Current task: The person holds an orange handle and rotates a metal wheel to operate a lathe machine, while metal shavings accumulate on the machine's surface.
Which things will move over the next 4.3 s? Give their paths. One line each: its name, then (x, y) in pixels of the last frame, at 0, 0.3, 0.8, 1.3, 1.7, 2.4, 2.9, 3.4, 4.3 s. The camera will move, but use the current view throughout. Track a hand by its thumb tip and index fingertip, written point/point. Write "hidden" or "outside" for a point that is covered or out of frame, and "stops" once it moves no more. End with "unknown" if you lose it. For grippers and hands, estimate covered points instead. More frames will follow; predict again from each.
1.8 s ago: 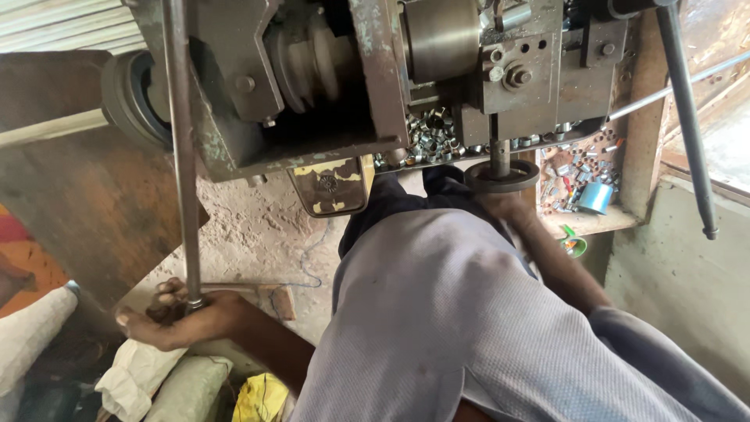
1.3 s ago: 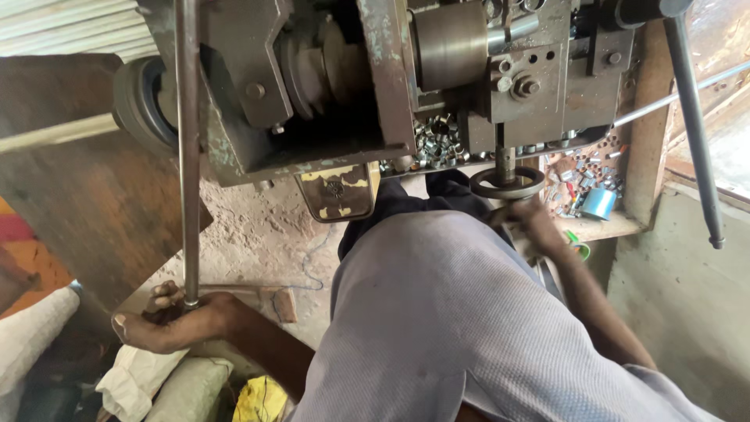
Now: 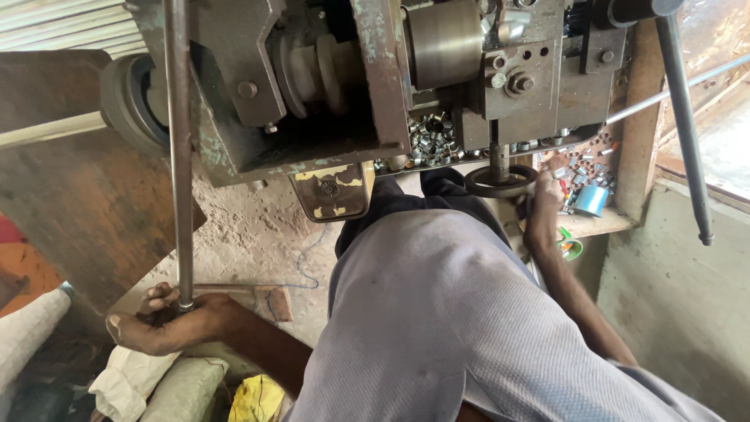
left hand: (114, 323)/(117, 305) (113, 322)/(110, 304) (164, 307)/(136, 311) (112, 315)/(115, 303) (114, 319)/(119, 302) (112, 317)/(122, 302) (109, 313)/(121, 302) (129, 325)/(141, 309) (110, 321)/(116, 307)
right hand: (549, 179)/(518, 181) (487, 181)/(487, 180) (498, 177)/(491, 178) (508, 185)/(507, 172) (558, 168)/(519, 176) (567, 163)/(519, 175) (516, 185)/(503, 192) (487, 183)/(478, 178) (566, 169)/(521, 173)

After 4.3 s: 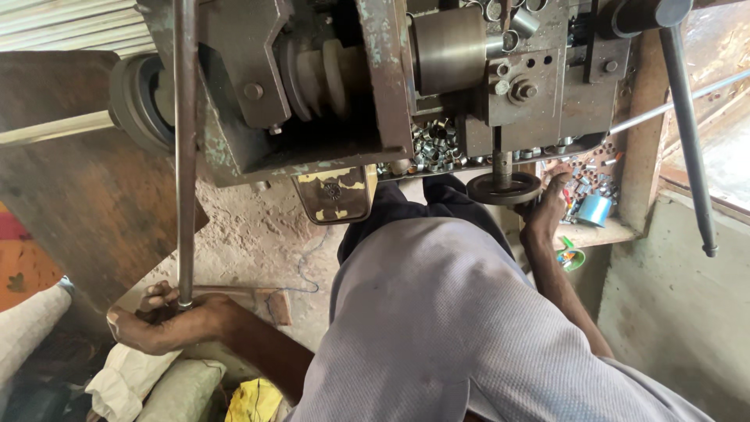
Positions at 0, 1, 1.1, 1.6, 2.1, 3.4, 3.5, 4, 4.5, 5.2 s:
long steel lever: (185, 156) (184, 154) (186, 155) (196, 158) (183, 156) (209, 155) (192, 162) (209, 156) (192, 153) (187, 159)
metal handwheel: (504, 188) (503, 183) (505, 185) (506, 184) (503, 187) (519, 191) (507, 186) (511, 190) (509, 191) (505, 189)
left hand: (113, 317)/(120, 303) (114, 315)/(118, 299) (116, 314)/(120, 299) (146, 325)/(139, 304) (110, 319)/(121, 302) (151, 312)/(136, 292) (121, 318)/(128, 298) (184, 284)/(150, 307) (117, 313)/(123, 298) (116, 319)/(128, 304)
right hand: (570, 179)/(525, 182) (468, 199)/(465, 198) (512, 189)/(501, 187) (496, 189)/(486, 186) (487, 197)/(485, 190) (476, 200)/(480, 206) (474, 187)/(478, 191) (500, 193)/(496, 192) (523, 197)/(515, 197) (569, 179)/(523, 183)

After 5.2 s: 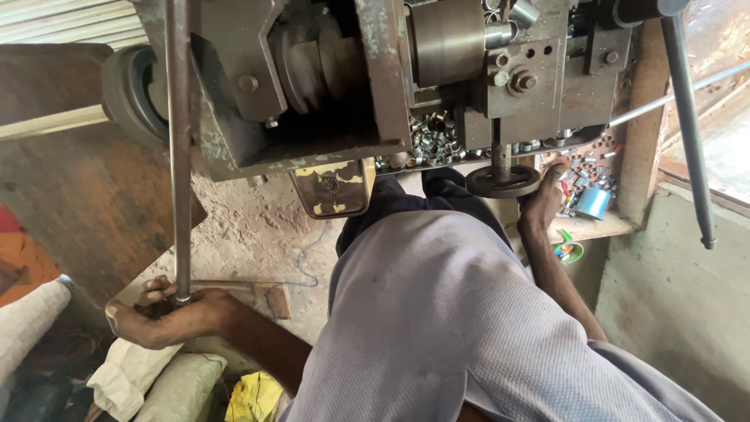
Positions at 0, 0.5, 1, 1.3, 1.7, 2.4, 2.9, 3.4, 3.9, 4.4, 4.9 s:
left hand: (111, 314)/(124, 299) (114, 309)/(122, 293) (113, 307)/(123, 296) (135, 315)/(139, 298) (113, 311)/(123, 295) (116, 311)/(126, 293) (116, 317)/(122, 298) (115, 310)/(121, 294) (111, 315)/(134, 303) (117, 315)/(127, 296) (116, 316)/(123, 295)
right hand: (568, 169)/(521, 174) (531, 184)/(511, 196) (506, 209)/(494, 212) (500, 184)/(488, 176) (520, 189)/(508, 190) (574, 167)/(527, 173) (566, 165)/(523, 171) (525, 199)/(513, 202) (479, 188)/(470, 187) (477, 197)/(482, 188) (569, 166)/(526, 174)

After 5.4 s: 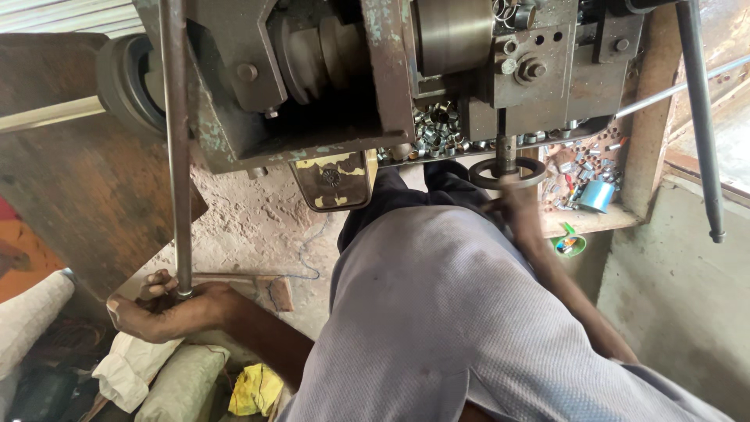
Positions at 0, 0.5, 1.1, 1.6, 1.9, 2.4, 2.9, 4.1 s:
right hand: (515, 175)/(502, 180) (483, 201)/(477, 200) (521, 193)/(509, 196) (560, 159)/(519, 166) (572, 157)/(525, 166) (556, 165)/(515, 180) (504, 203)/(495, 213) (567, 160)/(522, 176)

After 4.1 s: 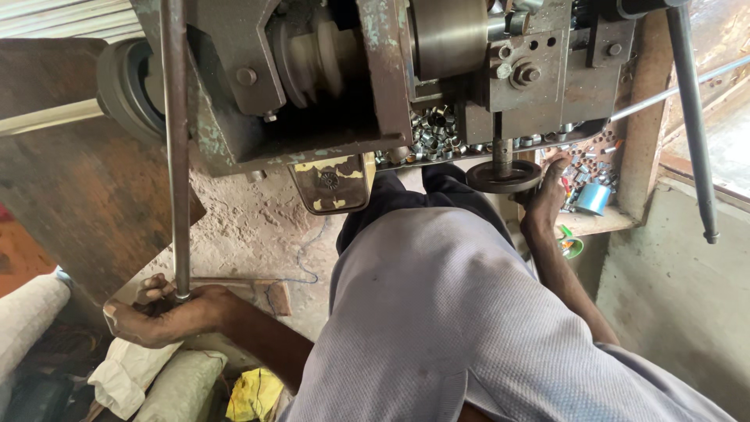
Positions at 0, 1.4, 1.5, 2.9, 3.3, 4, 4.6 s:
left hand: (111, 312)/(116, 295) (128, 319)/(126, 298) (140, 319)/(128, 297) (109, 311)/(115, 293) (110, 313)/(117, 295) (153, 308)/(131, 298) (106, 311)/(114, 292)
right hand: (566, 163)/(521, 179) (482, 180)/(474, 179) (497, 176)/(485, 177) (566, 161)/(520, 166) (471, 185)/(470, 184) (489, 170)/(480, 170) (474, 194)/(474, 186)

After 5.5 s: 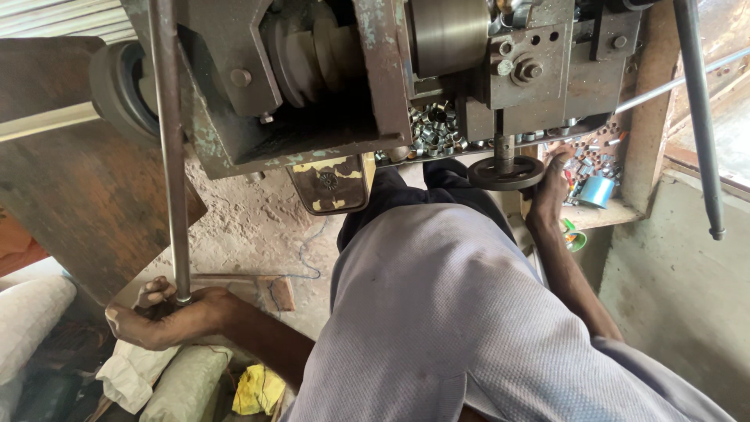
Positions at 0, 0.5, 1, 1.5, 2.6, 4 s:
left hand: (114, 318)/(119, 295) (107, 308)/(115, 290) (167, 292)/(136, 307) (109, 312)/(115, 296) stops
right hand: (571, 157)/(524, 164) (523, 176)/(512, 180) (487, 174)/(479, 172) (489, 178)/(484, 174) (519, 175)/(494, 191) (497, 194)/(494, 193)

